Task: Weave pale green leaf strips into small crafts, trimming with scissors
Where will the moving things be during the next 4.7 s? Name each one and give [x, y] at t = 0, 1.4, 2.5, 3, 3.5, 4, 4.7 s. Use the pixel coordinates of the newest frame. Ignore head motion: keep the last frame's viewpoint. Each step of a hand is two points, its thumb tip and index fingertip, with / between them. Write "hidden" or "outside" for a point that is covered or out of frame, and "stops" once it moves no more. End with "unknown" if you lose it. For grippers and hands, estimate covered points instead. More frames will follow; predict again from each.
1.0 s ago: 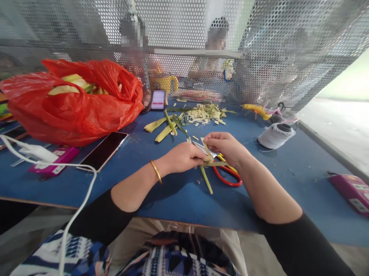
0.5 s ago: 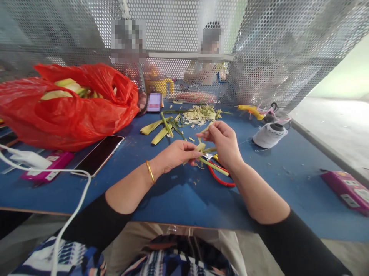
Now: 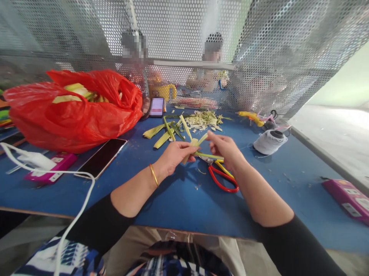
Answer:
pale green woven leaf strips: [195, 146] [186, 145] [190, 141] [191, 146] [197, 153] [201, 159] [191, 142]
left hand: [200, 150]/[200, 151] [192, 138]/[192, 140] [194, 140]/[191, 149] [195, 136]/[200, 148] [202, 152]/[200, 160] [208, 159]/[201, 169] [196, 143]/[199, 141]
right hand: [206, 131]/[211, 141] [188, 157]/[195, 163] [200, 136]/[204, 143] [208, 130]/[208, 140] [203, 139]/[205, 145] [203, 137]/[204, 141] [200, 139]/[201, 149]

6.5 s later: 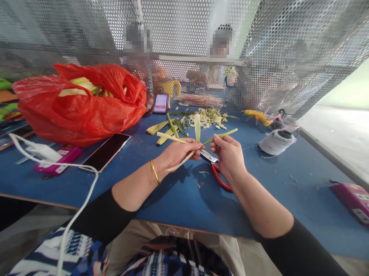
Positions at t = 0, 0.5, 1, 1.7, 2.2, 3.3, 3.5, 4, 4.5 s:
pale green woven leaf strips: [200, 145] [198, 142] [203, 144] [191, 137] [191, 138] [198, 139] [196, 138] [203, 146] [192, 143]
left hand: [204, 145]/[202, 149] [205, 142]/[201, 146] [210, 148]/[200, 158] [198, 136]/[197, 136] [197, 140]/[197, 137] [198, 136]/[200, 142] [200, 138]/[198, 140] [206, 150]/[204, 154] [202, 158]/[204, 165]
right hand: [211, 132]/[215, 141] [211, 131]/[215, 140] [201, 137]/[201, 148] [195, 142]/[196, 152] [191, 146]/[195, 158] [208, 131]/[209, 137] [201, 133]/[202, 151] [202, 139]/[202, 146] [197, 144]/[195, 150]

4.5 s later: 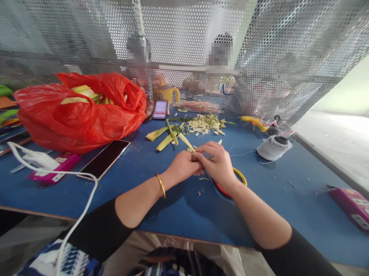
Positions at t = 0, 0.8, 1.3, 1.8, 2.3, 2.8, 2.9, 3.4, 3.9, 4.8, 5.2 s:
pale green woven leaf strips: [192, 150] [194, 145] [198, 149] [198, 149] [197, 149] [195, 146] [192, 144] [198, 146] [202, 153] [193, 147] [190, 145]
left hand: [202, 165]/[204, 172] [201, 149]/[197, 145] [203, 151]/[201, 150] [205, 150]/[200, 152] [209, 151]/[201, 154] [201, 146]/[199, 147] [198, 144]/[197, 143] [204, 150]/[204, 148] [205, 151]/[206, 155] [200, 148]/[194, 145] [196, 142]/[194, 144]
right hand: [197, 151]/[195, 157] [191, 156]/[194, 167] [201, 144]/[202, 148] [202, 144]/[205, 150] [202, 143]/[205, 149] [202, 141]/[204, 152] [194, 146]/[197, 157] [203, 141]/[205, 150] [205, 140]/[207, 148] [192, 159]/[198, 167] [195, 153]/[197, 163]

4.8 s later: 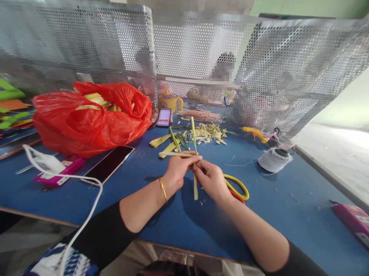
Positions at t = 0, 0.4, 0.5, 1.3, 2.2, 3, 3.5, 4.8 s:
pale green woven leaf strips: [196, 156] [193, 154] [194, 153] [203, 161] [204, 164] [198, 157] [196, 152] [195, 154]
left hand: [203, 158]/[197, 154] [199, 151]/[197, 153] [195, 148]/[197, 152] [209, 162]/[208, 166] [207, 172]/[205, 183] [202, 152]/[206, 157] [201, 151]/[202, 153] [199, 155]/[200, 154]
right hand: [194, 167]/[200, 176] [198, 162]/[200, 172] [204, 157]/[204, 166] [207, 151]/[208, 157] [202, 159]/[207, 168] [211, 150]/[212, 158] [202, 158]/[204, 167] [199, 161]/[202, 170]

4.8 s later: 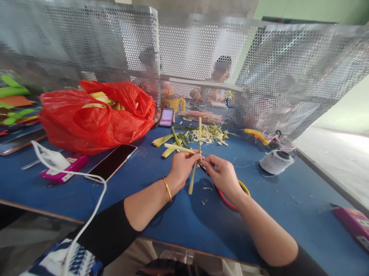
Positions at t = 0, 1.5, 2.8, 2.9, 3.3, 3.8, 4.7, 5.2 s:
pale green woven leaf strips: [198, 154] [211, 162] [202, 162] [202, 163] [204, 165] [207, 175] [200, 157] [200, 155]
left hand: [202, 155]/[203, 154] [207, 170]/[215, 162] [205, 155]/[204, 163] [205, 159]/[204, 165] [207, 162]/[205, 170] [211, 176]/[208, 186] [199, 153]/[204, 157] [205, 156]/[205, 158]
right hand: [202, 161]/[205, 170] [213, 152]/[216, 159] [208, 162]/[209, 168] [207, 162]/[207, 167] [210, 161]/[210, 167] [207, 157]/[213, 163] [204, 160]/[202, 164] [196, 168]/[195, 172]

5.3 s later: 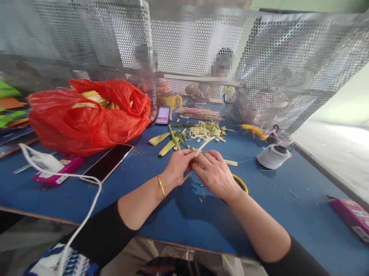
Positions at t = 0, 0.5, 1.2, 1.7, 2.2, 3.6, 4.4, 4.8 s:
pale green woven leaf strips: [197, 153] [203, 155] [194, 154] [204, 156] [198, 152] [191, 148] [198, 156] [199, 156]
left hand: [202, 154]/[202, 155] [207, 159]/[207, 157] [196, 154]/[194, 152] [206, 160]/[206, 159] [200, 153]/[198, 153] [193, 147]/[195, 148] [199, 159]/[195, 155] [200, 158]/[195, 155]
right hand: [194, 165]/[193, 170] [206, 155]/[205, 160] [198, 162]/[191, 163] [208, 153]/[210, 161] [206, 152]/[204, 153] [206, 147]/[207, 155] [205, 151]/[207, 158] [201, 159]/[205, 166]

